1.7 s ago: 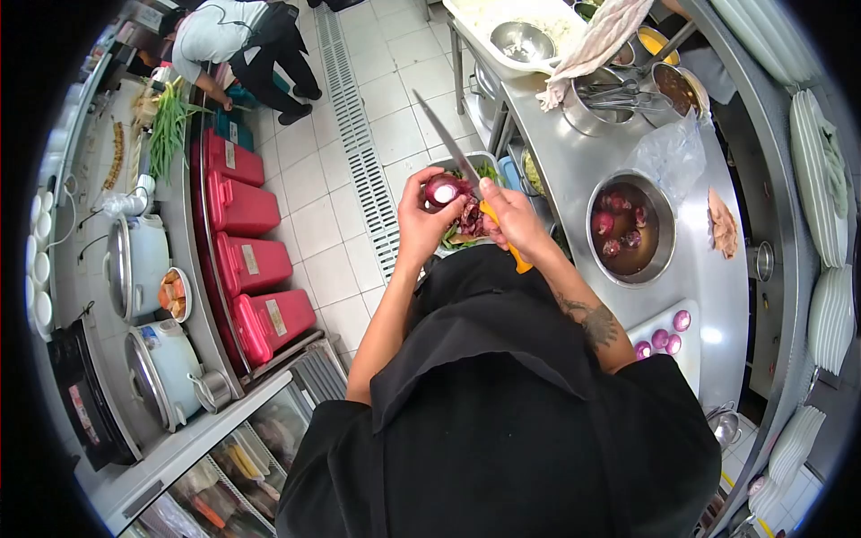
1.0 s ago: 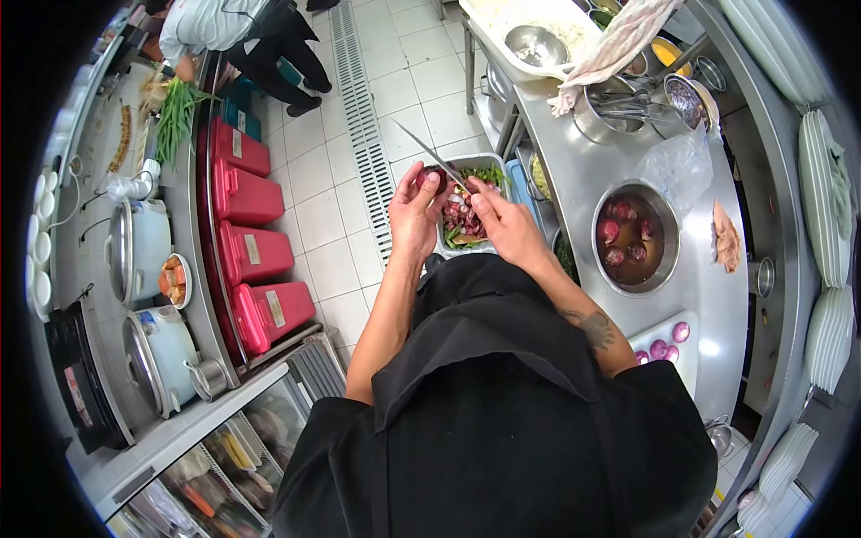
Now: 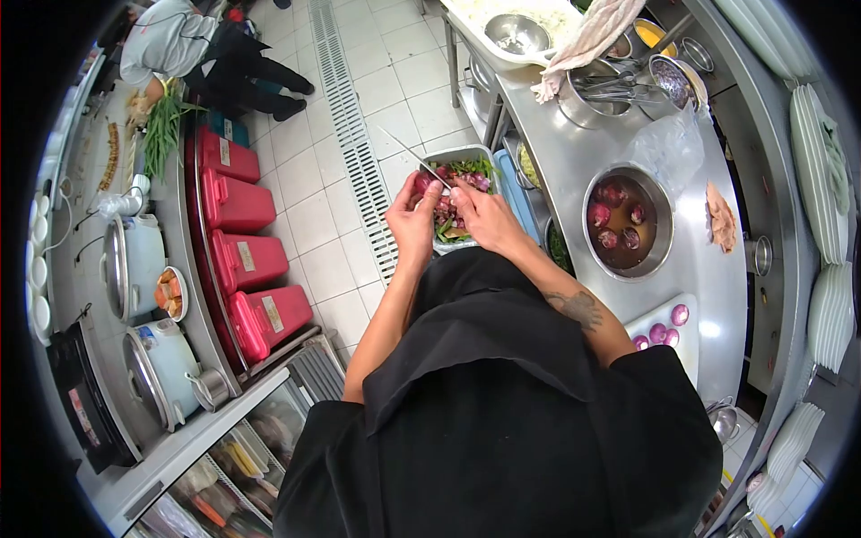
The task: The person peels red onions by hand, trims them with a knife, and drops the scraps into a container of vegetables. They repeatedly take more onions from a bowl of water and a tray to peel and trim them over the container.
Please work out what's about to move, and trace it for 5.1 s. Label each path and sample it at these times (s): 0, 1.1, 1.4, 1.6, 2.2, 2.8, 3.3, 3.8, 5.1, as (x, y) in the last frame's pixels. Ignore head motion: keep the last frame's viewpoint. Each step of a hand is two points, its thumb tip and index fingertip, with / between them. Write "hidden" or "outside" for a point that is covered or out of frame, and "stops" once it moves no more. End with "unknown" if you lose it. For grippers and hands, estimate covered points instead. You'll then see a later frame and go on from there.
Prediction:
yellow-handled knife: (433, 174) (458, 177) (455, 176) (442, 170) (416, 182) (430, 163) (421, 184) (415, 188) (461, 194)
left hand: (437, 180)/(423, 168) (423, 184)/(418, 169) (428, 188)/(419, 176) (428, 189)/(418, 176) (430, 193)/(421, 174) (431, 184)/(423, 163) (423, 189)/(420, 174) (425, 195)/(421, 177) (431, 207)/(422, 175)
right hand: (458, 189)/(459, 178) (466, 168)/(466, 184) (464, 171)/(469, 177) (461, 176)/(474, 166) (447, 197)/(438, 170) (454, 182)/(448, 168) (452, 201)/(449, 172) (447, 206)/(444, 182) (461, 201)/(454, 178)

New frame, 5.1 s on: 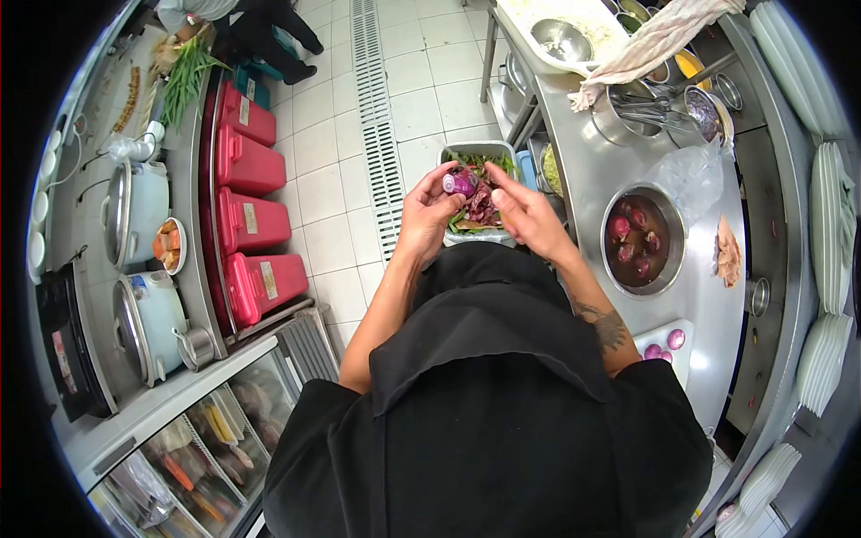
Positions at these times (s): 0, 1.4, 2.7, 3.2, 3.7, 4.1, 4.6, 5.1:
yellow-handled knife: (495, 186) (503, 167) (510, 159) (518, 156) (517, 150) (488, 165) hidden hidden
red onion: (460, 184) (468, 183) (477, 183) (463, 184) (434, 179) (400, 187) (514, 201) (677, 372)
left hand: (462, 193)/(456, 161) (455, 190)/(462, 160) (481, 193)/(474, 161) (457, 184)/(455, 153) (415, 178)/(418, 157) (396, 190)/(394, 171) (536, 212)/(537, 186) (680, 383)/(694, 379)
right hand: (495, 192)/(489, 169) (519, 175)/(503, 153) (525, 154)/(519, 185) (528, 145)/(525, 177) (530, 141)/(528, 174) (493, 151)/(491, 179) (484, 186)/(483, 198) (557, 225)/(546, 229)

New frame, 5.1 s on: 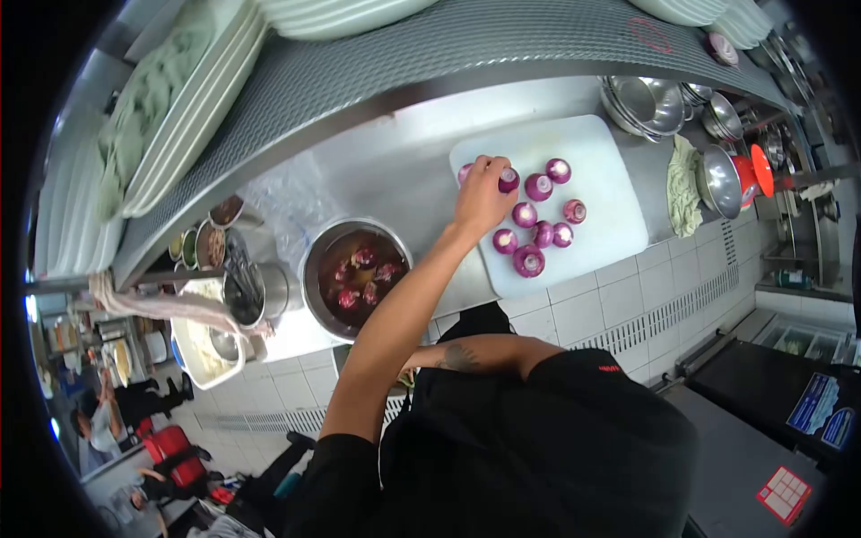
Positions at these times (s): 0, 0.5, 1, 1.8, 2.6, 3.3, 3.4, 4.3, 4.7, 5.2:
yellow-handled knife: hidden hidden hidden hidden (350, 387) (332, 438) (329, 439) (323, 442) (317, 436) (327, 444)
red onion: (506, 179) (507, 160) stops
red onion: (347, 297) (347, 297) (347, 297) (336, 293) (324, 435) (331, 439) (334, 437) (340, 443) (328, 464) (333, 450)
left hand: (514, 186)/(507, 163) (531, 202)/(519, 189) (496, 448)/(480, 432) (355, 296)/(350, 279) (321, 439)/(311, 434) (328, 444)/(321, 435) (330, 441)/(323, 433) (340, 438)/(322, 444) (330, 468)/(312, 462) (328, 454)/(320, 449)
right hand: (367, 362)/(377, 361) (361, 347)/(374, 346) (381, 420)/(398, 411) (366, 415)/(356, 406) (344, 388)/(357, 390) (341, 434)/(334, 417) (337, 435)/(332, 418) (319, 439)/(345, 438) (310, 432)/(330, 440) (328, 443)/(322, 422)

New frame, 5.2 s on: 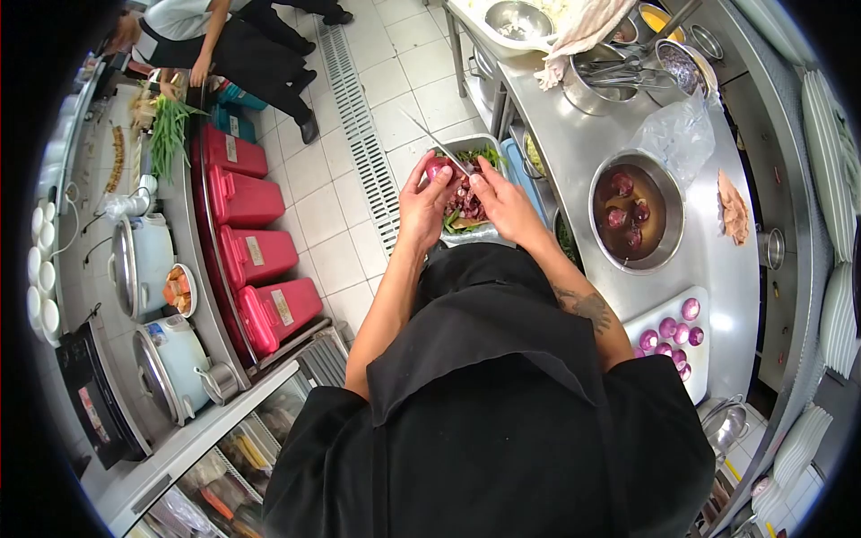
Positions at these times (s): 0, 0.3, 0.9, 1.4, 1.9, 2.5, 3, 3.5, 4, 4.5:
yellow-handled knife: (460, 167) (457, 174) (462, 175) (488, 207) (455, 179) (448, 177) (446, 170) (453, 170) (456, 165) (448, 169)
red onion: (439, 169) (442, 171) (445, 175) (476, 206) (456, 205) (415, 187) (428, 177) (433, 177) stops
left hand: (443, 167)/(435, 150) (440, 166)/(439, 154) (452, 179)/(451, 165) (481, 205)/(472, 190) (466, 211)/(451, 186) (407, 192)/(414, 171) (435, 174)/(428, 160) (440, 174)/(434, 160) stops
right hand: (477, 175)/(484, 158) (477, 187)/(487, 166) (483, 194)/(481, 183) (510, 219)/(507, 206) (468, 182)/(465, 198) (456, 172)/(457, 196) (455, 169)/(446, 166) (465, 170)/(452, 170) (468, 171)/(457, 169) (460, 177)/(451, 171)

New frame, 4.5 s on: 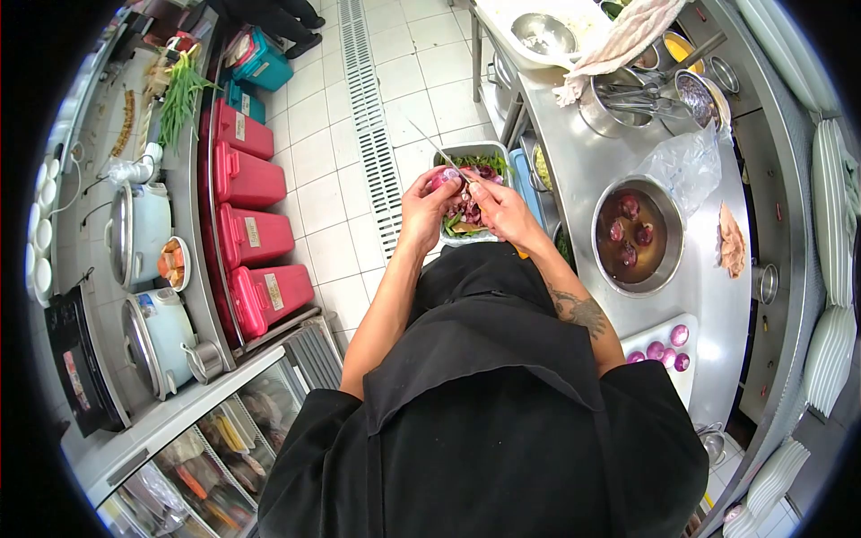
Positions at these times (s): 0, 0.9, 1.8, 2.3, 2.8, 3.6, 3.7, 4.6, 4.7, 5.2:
yellow-handled knife: (461, 175) (472, 167) (454, 161) (459, 166) (458, 166) (451, 176) (451, 179) (478, 164) (475, 165) (485, 160)
left hand: (454, 179)/(448, 164) (438, 176)/(444, 165) (442, 169)/(443, 167) (434, 173)/(443, 171) (430, 168)/(447, 169) (455, 194)/(440, 168) (457, 195)/(440, 170) (439, 185)/(448, 161) stops
right hand: (473, 184)/(463, 177) (481, 173)/(477, 165) (469, 170)/(460, 158) (469, 175)/(464, 163) (472, 179)/(466, 164) (470, 188)/(465, 165) (469, 192)/(465, 168) (490, 172)/(477, 167) (486, 174)/(473, 167) (494, 167)/(486, 163)

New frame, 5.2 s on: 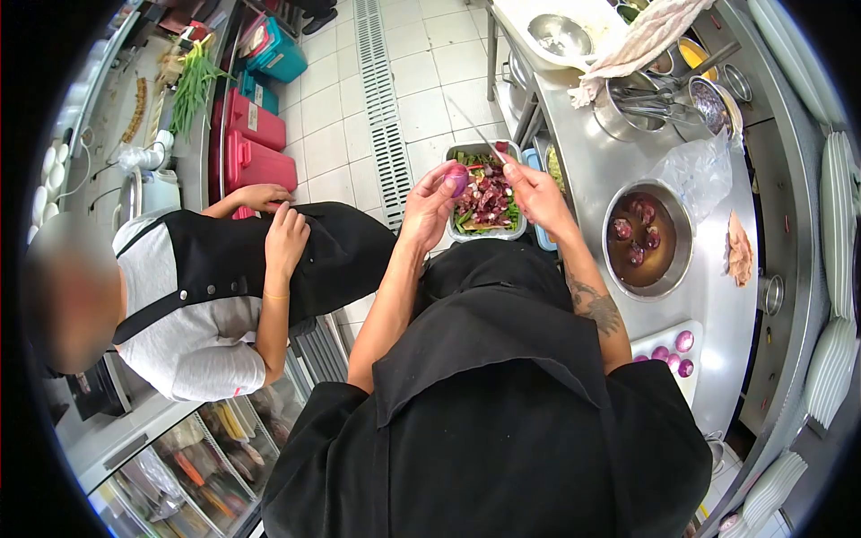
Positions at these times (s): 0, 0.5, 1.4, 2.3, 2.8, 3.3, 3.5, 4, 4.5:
yellow-handled knife: (500, 157) (475, 174) (474, 169) (524, 183) (532, 230) (527, 260) (500, 266) (516, 249) (523, 244)
red onion: (455, 179) (462, 178) (462, 179) (475, 178) (490, 188) (518, 171) (529, 183) (526, 195) (517, 187)
left hand: (452, 176)/(455, 160) (469, 182)/(459, 158) (472, 184)/(459, 158) (485, 183)/(480, 160) (503, 197)/(502, 189) (527, 179)/(528, 169) (540, 191)/(541, 184) (538, 202)/(535, 192) (528, 189)/(524, 181)
right hand: (509, 165)/(501, 161) (487, 183)/(483, 166) (489, 182)/(485, 165) (529, 183)/(529, 174) (521, 227)/(533, 214) (514, 264)/(525, 239) (497, 273)/(503, 248) (465, 266)/(463, 237) (465, 264)/(465, 240)

